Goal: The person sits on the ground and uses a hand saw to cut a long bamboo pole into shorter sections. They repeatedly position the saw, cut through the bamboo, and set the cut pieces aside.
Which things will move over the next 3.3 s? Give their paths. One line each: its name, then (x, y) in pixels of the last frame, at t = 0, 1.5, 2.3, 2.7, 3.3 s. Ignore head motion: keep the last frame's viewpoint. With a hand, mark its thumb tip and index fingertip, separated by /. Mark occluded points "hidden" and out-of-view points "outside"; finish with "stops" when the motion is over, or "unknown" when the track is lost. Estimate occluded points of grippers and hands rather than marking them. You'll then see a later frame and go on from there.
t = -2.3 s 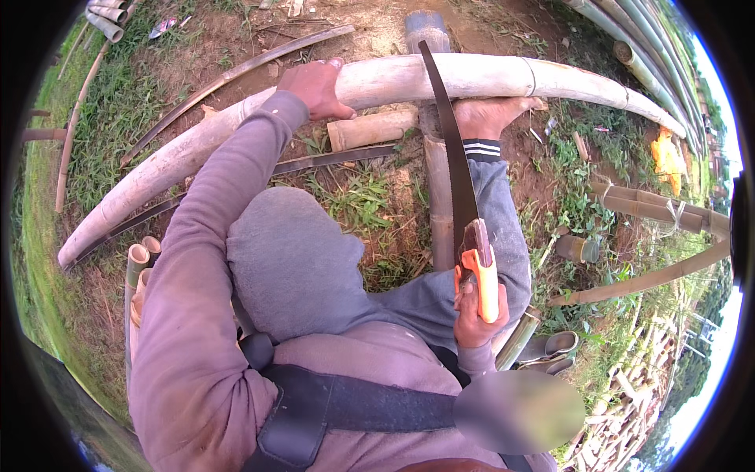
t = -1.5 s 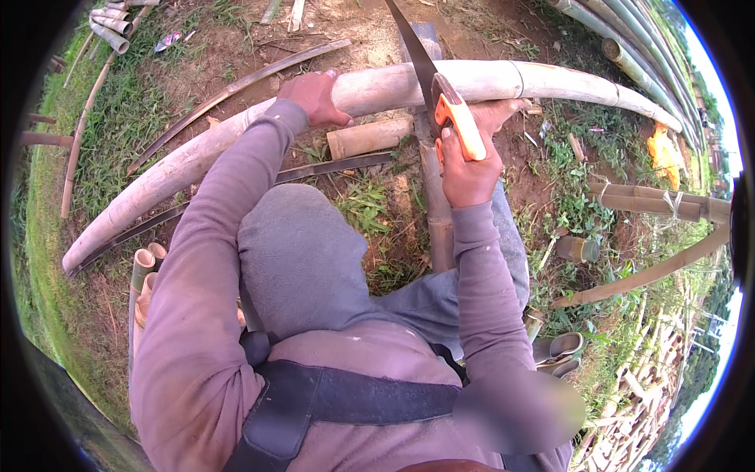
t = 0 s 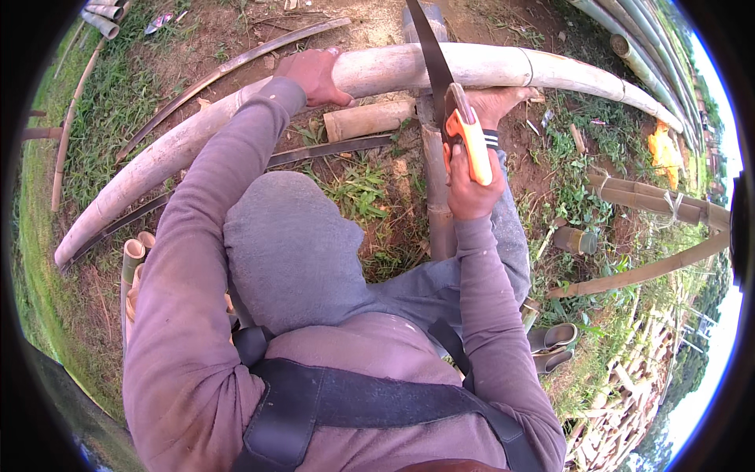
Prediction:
hand saw with orange handle: (445, 88) (426, 48) (414, 28) (478, 7) (459, 102)
left hand: (348, 103)/(331, 55) (343, 100)/(329, 53) (342, 107)/(330, 57) (336, 103)/(322, 56) (312, 100)/(306, 70)
right hand: (455, 148)/(461, 152) (456, 91)/(466, 75) (462, 127)/(472, 105) (442, 117)/(459, 96) (394, 170)/(413, 160)

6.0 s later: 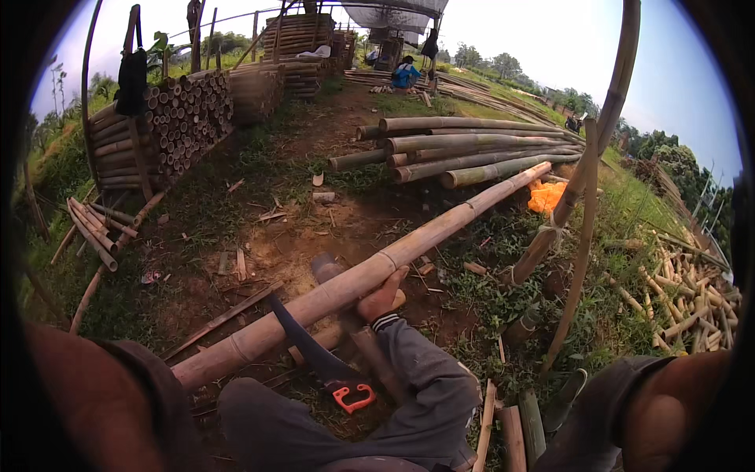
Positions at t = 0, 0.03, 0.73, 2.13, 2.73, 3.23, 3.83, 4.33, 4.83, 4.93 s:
hand saw with orange handle: (319, 358) (319, 358) (319, 358) (319, 358) (324, 361) (307, 362) (308, 363) (305, 363) (302, 373) (296, 369)
long pale bamboo pole: (335, 294) (335, 294) (335, 294) (335, 294) (339, 299) (312, 294) (309, 300) (301, 299) (299, 318) (294, 324)
left hand: (194, 470)/(100, 436) (183, 465)/(95, 424) (243, 414)/(246, 395) (237, 335)/(234, 324) (252, 383)/(232, 346) stops
right hand: (595, 305)/(622, 262) (607, 329)/(637, 283) (405, 387)/(433, 372) (394, 372)/(404, 361) (338, 430)/(339, 422) (345, 437)/(345, 430) (343, 438)/(347, 428) (345, 441)/(347, 430) (341, 441)/(349, 432) (335, 437)/(344, 429)

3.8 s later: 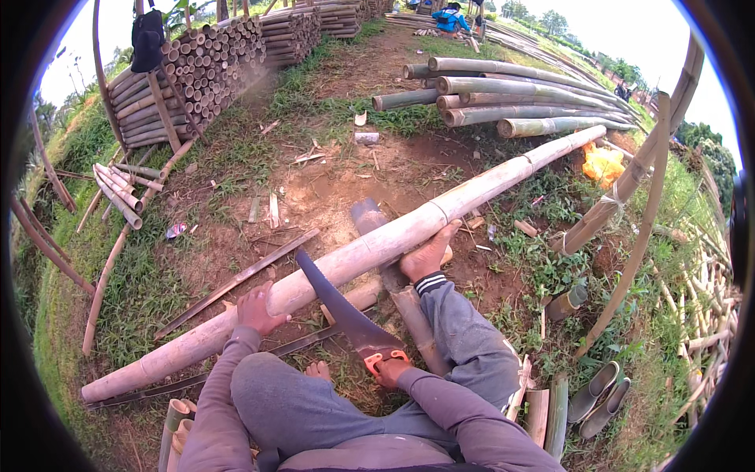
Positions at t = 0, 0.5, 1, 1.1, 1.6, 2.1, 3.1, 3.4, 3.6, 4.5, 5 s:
hand saw with orange handle: (349, 319) (349, 318) (345, 330) (341, 326) (389, 283) (390, 260) (383, 265) (386, 273) (375, 255) (375, 246) (370, 241)
left hand: (288, 320)/(268, 282) (289, 320)/(268, 282) (289, 317)/(270, 279) (289, 317)/(270, 278) (335, 293)/(321, 254) (355, 282)/(339, 251) (354, 280)/(338, 247) (356, 281)/(339, 252) stops
right hand: (377, 380)/(382, 370) (379, 384)/(382, 372) (375, 385)/(384, 375) (370, 382)/(379, 373) (405, 363)/(414, 341) (424, 310)/(433, 294) (417, 313)/(426, 292) (424, 317)/(431, 300) (411, 297)/(418, 280) (406, 294)/(414, 275) (402, 287)/(409, 267)

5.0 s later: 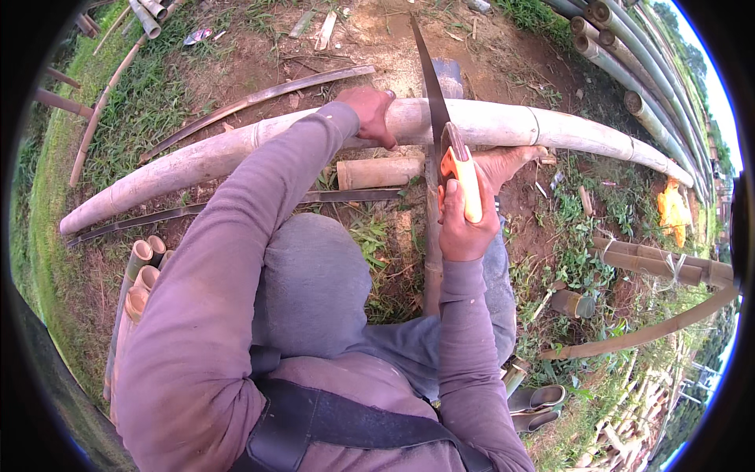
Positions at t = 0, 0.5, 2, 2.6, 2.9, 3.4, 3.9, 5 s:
hand saw with orange handle: (441, 120) (440, 127) (437, 127) (444, 194) (438, 108) (435, 108) (442, 106) (436, 126)
left hand: (390, 149)/(383, 109) (388, 147)/(385, 104) (387, 150)/(385, 104) (384, 150)/(386, 107) (390, 149)/(386, 108) (388, 147)/(383, 103) (379, 150)/(377, 102) (371, 144)/(367, 102)
right hand: (450, 198)/(471, 177) (448, 213)/(469, 192) (449, 207)/(468, 187) (452, 272)/(468, 248) (450, 180)/(464, 163) (446, 170)/(461, 154) (449, 170)/(458, 167) (450, 203)/(457, 204)

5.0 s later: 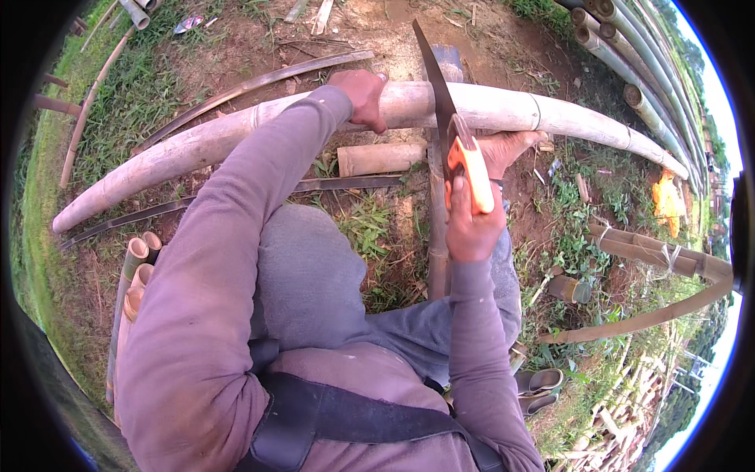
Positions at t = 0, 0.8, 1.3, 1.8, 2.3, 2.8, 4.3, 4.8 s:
hand saw with orange handle: (447, 116) (453, 116) (451, 120) (451, 119) (449, 103) (448, 96) (443, 123) (443, 128)
right hand: (460, 193)/(466, 194) (461, 183)/(467, 189) (461, 182)/(466, 190) (464, 187)/(470, 194) (474, 174)/(482, 165) (468, 144)/(468, 155) (459, 194)/(460, 201) (454, 201)/(454, 206)

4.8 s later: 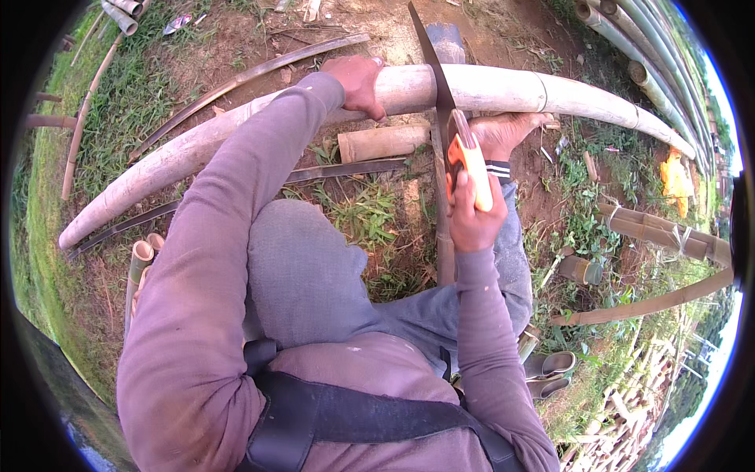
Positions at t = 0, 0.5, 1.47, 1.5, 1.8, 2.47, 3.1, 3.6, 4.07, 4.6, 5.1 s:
hand saw with orange handle: (447, 109) (446, 112) (450, 111) (457, 135) (452, 86) (449, 122) (471, 201) (464, 199) (464, 207) (462, 207) (455, 210)
left hand: (378, 116)/(371, 72) (377, 117)/(371, 77) (377, 126)/(374, 82) (375, 124)/(372, 81) (382, 120)/(379, 77) (377, 119)/(372, 81) (379, 121)/(378, 76) (377, 122)/(380, 76) (379, 126)/(382, 84) (377, 124)/(380, 79) (377, 125)/(382, 77)
right hand: (462, 184)/(462, 189) (463, 189)/(466, 197) (480, 180)/(480, 190) (488, 210)/(488, 219) (471, 145)/(472, 157) (474, 190)/(475, 197) (486, 265)/(486, 263) (476, 266)/(480, 261) (473, 263)/(475, 259) (463, 255)/(466, 254) (457, 269)/(462, 266)

